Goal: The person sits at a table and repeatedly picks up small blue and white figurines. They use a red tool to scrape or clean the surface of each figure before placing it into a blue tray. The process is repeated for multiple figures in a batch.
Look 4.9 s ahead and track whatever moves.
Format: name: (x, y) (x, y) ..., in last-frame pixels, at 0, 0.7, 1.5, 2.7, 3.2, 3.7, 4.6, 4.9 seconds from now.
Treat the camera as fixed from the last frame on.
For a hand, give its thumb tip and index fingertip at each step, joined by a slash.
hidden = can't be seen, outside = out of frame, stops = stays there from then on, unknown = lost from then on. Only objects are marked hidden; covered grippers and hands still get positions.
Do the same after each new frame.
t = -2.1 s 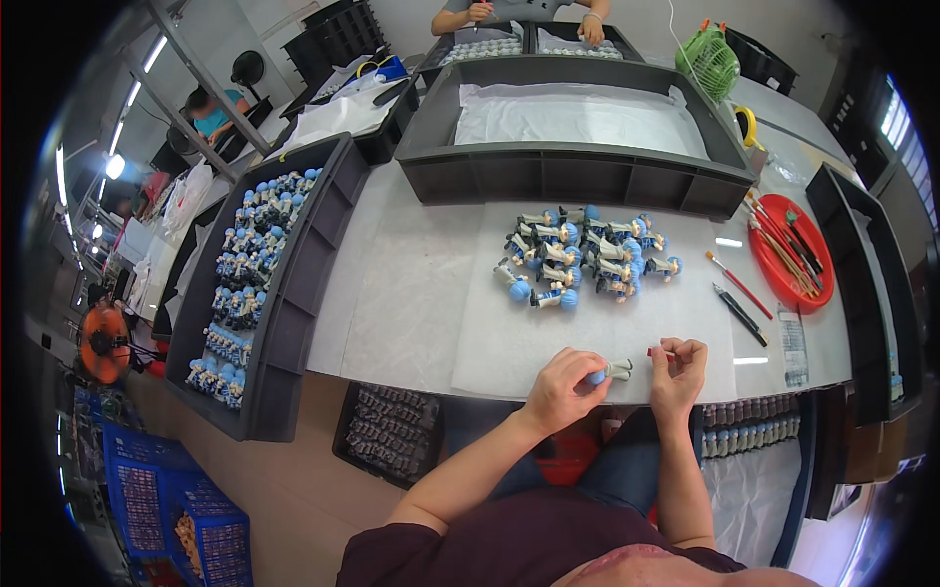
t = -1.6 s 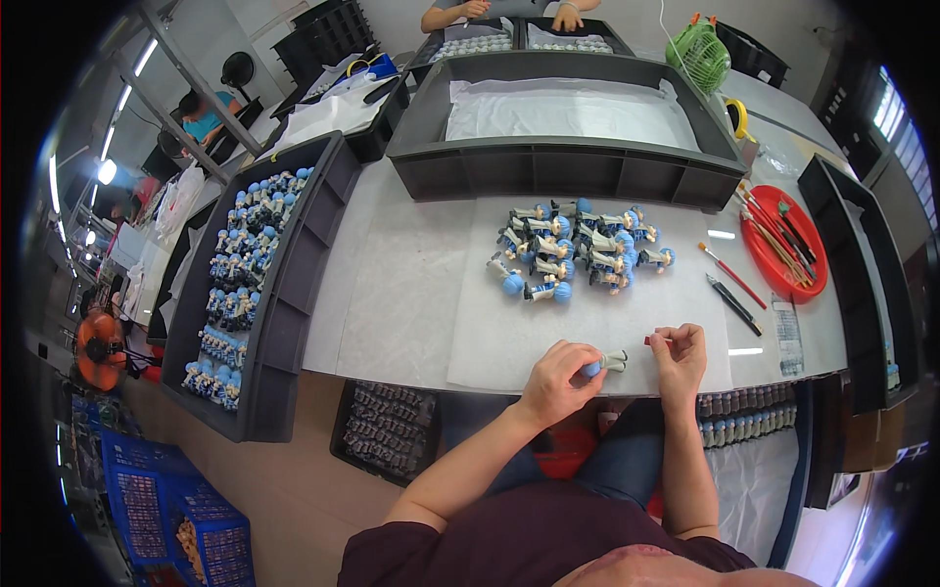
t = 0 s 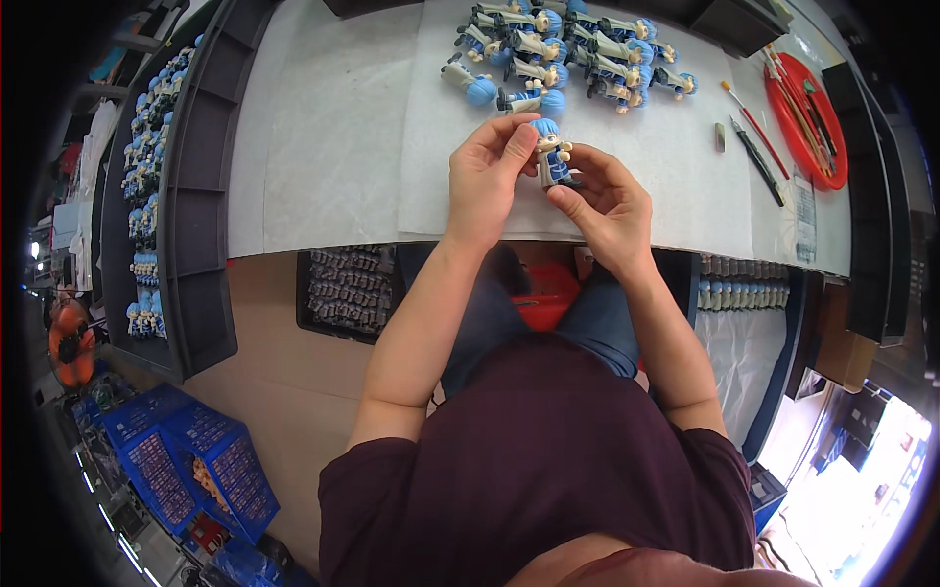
blue-haired figurine: (552, 153) (552, 155) (551, 152) (548, 147) (554, 155) (751, 323) (702, 327) (702, 327)
left hand: (528, 127)/(539, 117) (527, 133)/(542, 117) (533, 143)/(540, 111) (524, 145)/(526, 102) (519, 155)/(521, 120) (516, 153)/(517, 129) (514, 154)/(516, 133) (518, 160)/(521, 138)
right hand: (551, 192)/(565, 144) (556, 193)/(575, 142) (573, 184)/(588, 142) (563, 192)/(590, 136) (560, 181)/(579, 145) (741, 330)/(745, 327) (722, 309)/(726, 312) (717, 301)/(721, 308)

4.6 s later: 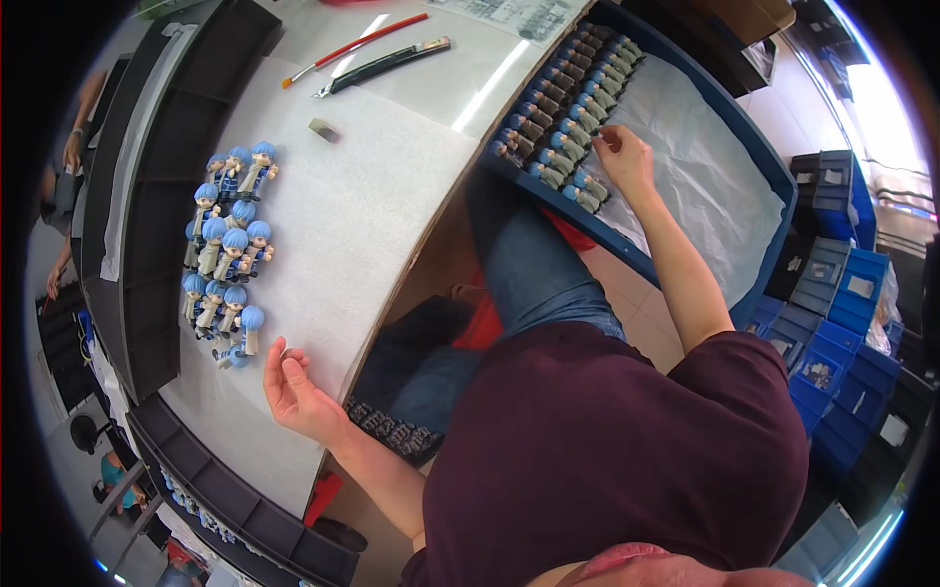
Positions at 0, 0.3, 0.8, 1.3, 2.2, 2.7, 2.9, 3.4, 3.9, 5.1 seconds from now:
blue-haired figurine: (576, 132) (580, 133) (595, 128) (384, 241) (317, 282) (320, 289) stops
small red and gray scraping block: (325, 131) (325, 131) (325, 131) (325, 131) (328, 241) (318, 252) (315, 243) hidden hidden hidden
left hand: (286, 359)/(275, 344) (293, 357)/(279, 343) (298, 355)/(283, 341) (365, 305)/(307, 274) (347, 282)/(315, 261) (346, 282)/(318, 261) (344, 280)/(319, 262) (344, 280)/(320, 261) (346, 280)/(321, 262) (349, 272)/(321, 254)
right hand: (593, 141)/(603, 134) (583, 139)/(597, 135) (606, 135)/(611, 129) (443, 211)/(419, 198) (333, 235)/(328, 226) (325, 244)/(318, 241) (325, 239)/(318, 236) (321, 247)/(316, 244) (319, 245)/(312, 241) (336, 227)/(330, 229)

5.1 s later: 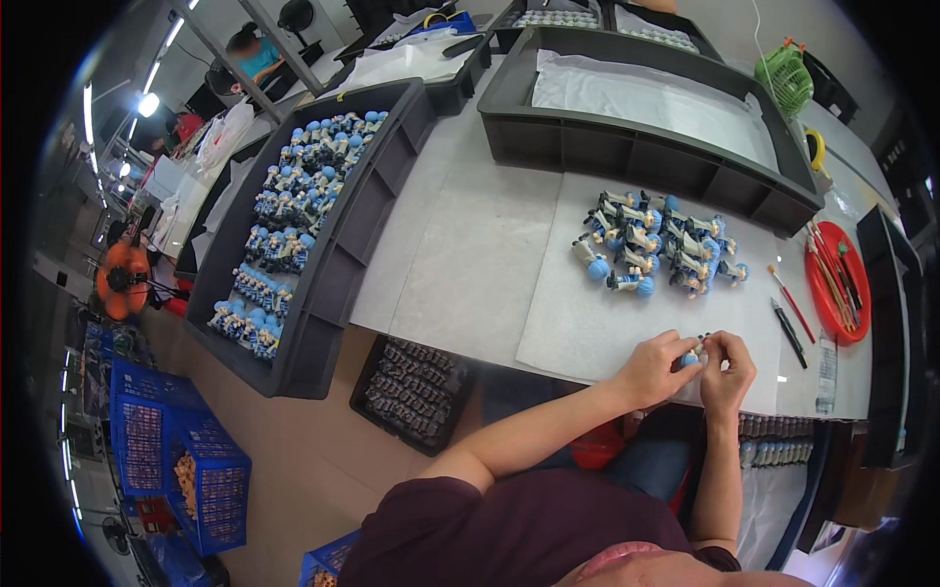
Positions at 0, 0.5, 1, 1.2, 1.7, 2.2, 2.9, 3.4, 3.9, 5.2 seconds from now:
blue-haired figurine: (693, 355) (693, 357) (697, 352) (699, 354) (697, 373) (759, 456) (757, 450) hidden hidden hidden
left hand: (696, 367)/(698, 341) (696, 370)/(698, 343) (690, 369)/(693, 343) (685, 370)/(691, 343) (672, 374)/(688, 334) (681, 385)/(690, 339) (677, 384)/(693, 351) (662, 363)/(679, 357) (615, 306)/(631, 284) (634, 316)/(638, 291)
right hand: (712, 345)/(713, 342) (711, 348)/(713, 346) (746, 321)/(747, 317) (765, 309)/(768, 304) (701, 392)/(714, 371) (754, 458)/(757, 462) (769, 470)/(777, 470) (682, 333)/(695, 310) (661, 322)/(666, 305) (709, 422)/(724, 409)

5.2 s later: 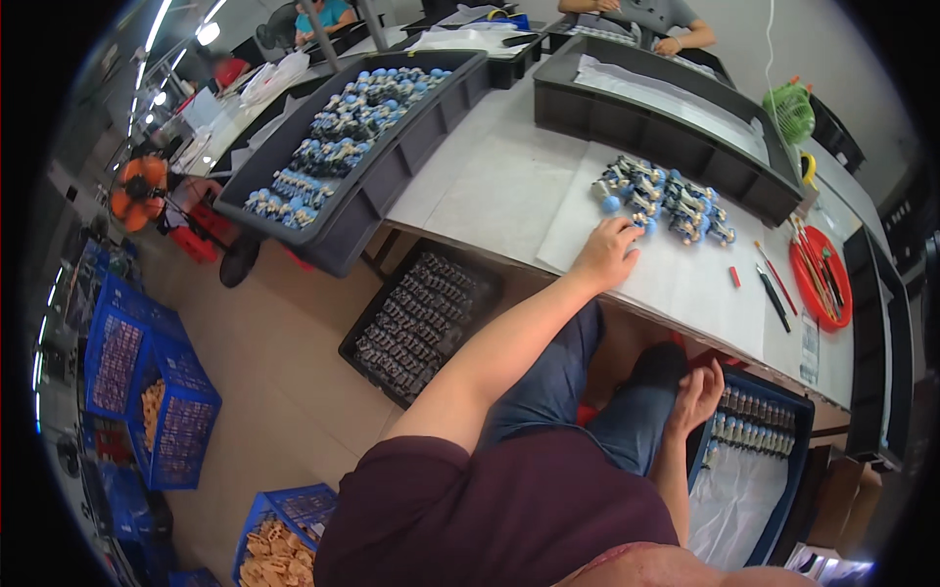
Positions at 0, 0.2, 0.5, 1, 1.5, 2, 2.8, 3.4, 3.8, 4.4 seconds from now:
blue-haired figurine: (637, 226) (637, 223) (640, 221) (639, 224) (644, 239) (650, 243) (641, 232) (643, 233) (650, 238) (735, 298)
left hand: (637, 253)/(641, 231) (636, 252)/(639, 230) (635, 250)/(639, 229) (634, 247)/(639, 230) (628, 251)/(637, 228) (625, 242)/(628, 229) (627, 214)/(639, 210) (631, 215)/(642, 214) (640, 227)/(645, 218) (625, 225)/(634, 216)
right hand: (699, 372)/(713, 362) (676, 405)/(663, 403) (658, 393)/(636, 389) (686, 398)/(680, 389) (643, 255)/(653, 234) (652, 260)/(654, 247) (640, 258)/(650, 243) (641, 262)/(659, 241) (642, 262)/(670, 241) (720, 313)/(742, 306)

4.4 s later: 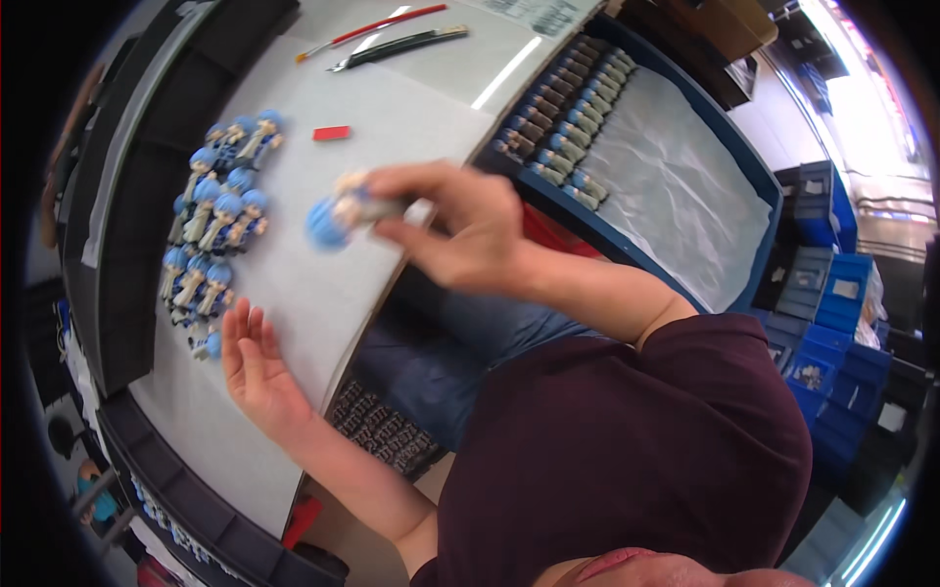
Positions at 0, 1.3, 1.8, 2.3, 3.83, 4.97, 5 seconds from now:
blue-haired figurine: (355, 210) hidden hidden hidden (596, 177) stops
blue-haired figurine: (206, 346) (206, 346) (206, 346) (206, 346) (266, 318) stops
left hand: (242, 337)/(231, 309) (320, 274)/(313, 266) (325, 260)/(316, 257) (323, 272)/(314, 271) (239, 333)/(235, 298) (256, 329)/(230, 301) (257, 328)/(230, 300)
right hand: (380, 228)/(377, 182) (320, 305)/(282, 269) outside outside (299, 321)/(276, 288) (302, 315)/(269, 273) (300, 314)/(270, 271)

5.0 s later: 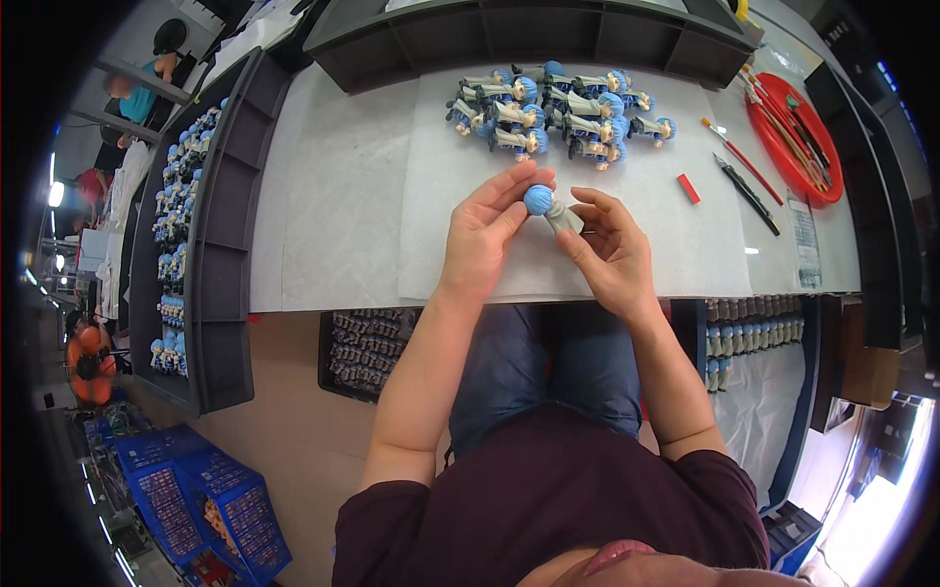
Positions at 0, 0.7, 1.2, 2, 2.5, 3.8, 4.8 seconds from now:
blue-haired figurine: (551, 208) (560, 215) (738, 380) (739, 378) (740, 376) (740, 376) hidden
small red and gray scraping block: (689, 188) (689, 188) (689, 188) (689, 188) (689, 188) (689, 188) (669, 188)
left hand: (526, 201)/(531, 162) (500, 196)/(510, 174) (496, 194)/(505, 176) (549, 220)/(556, 203) (537, 196)/(546, 179) (533, 229)/(529, 194) (557, 247)/(535, 213)
right hand: (561, 236)/(575, 190) (575, 238)/(586, 208) (732, 386)/(740, 382) (750, 318)/(768, 306) (573, 231)/(580, 208) (593, 214)/(601, 188) (676, 196)/(677, 178)

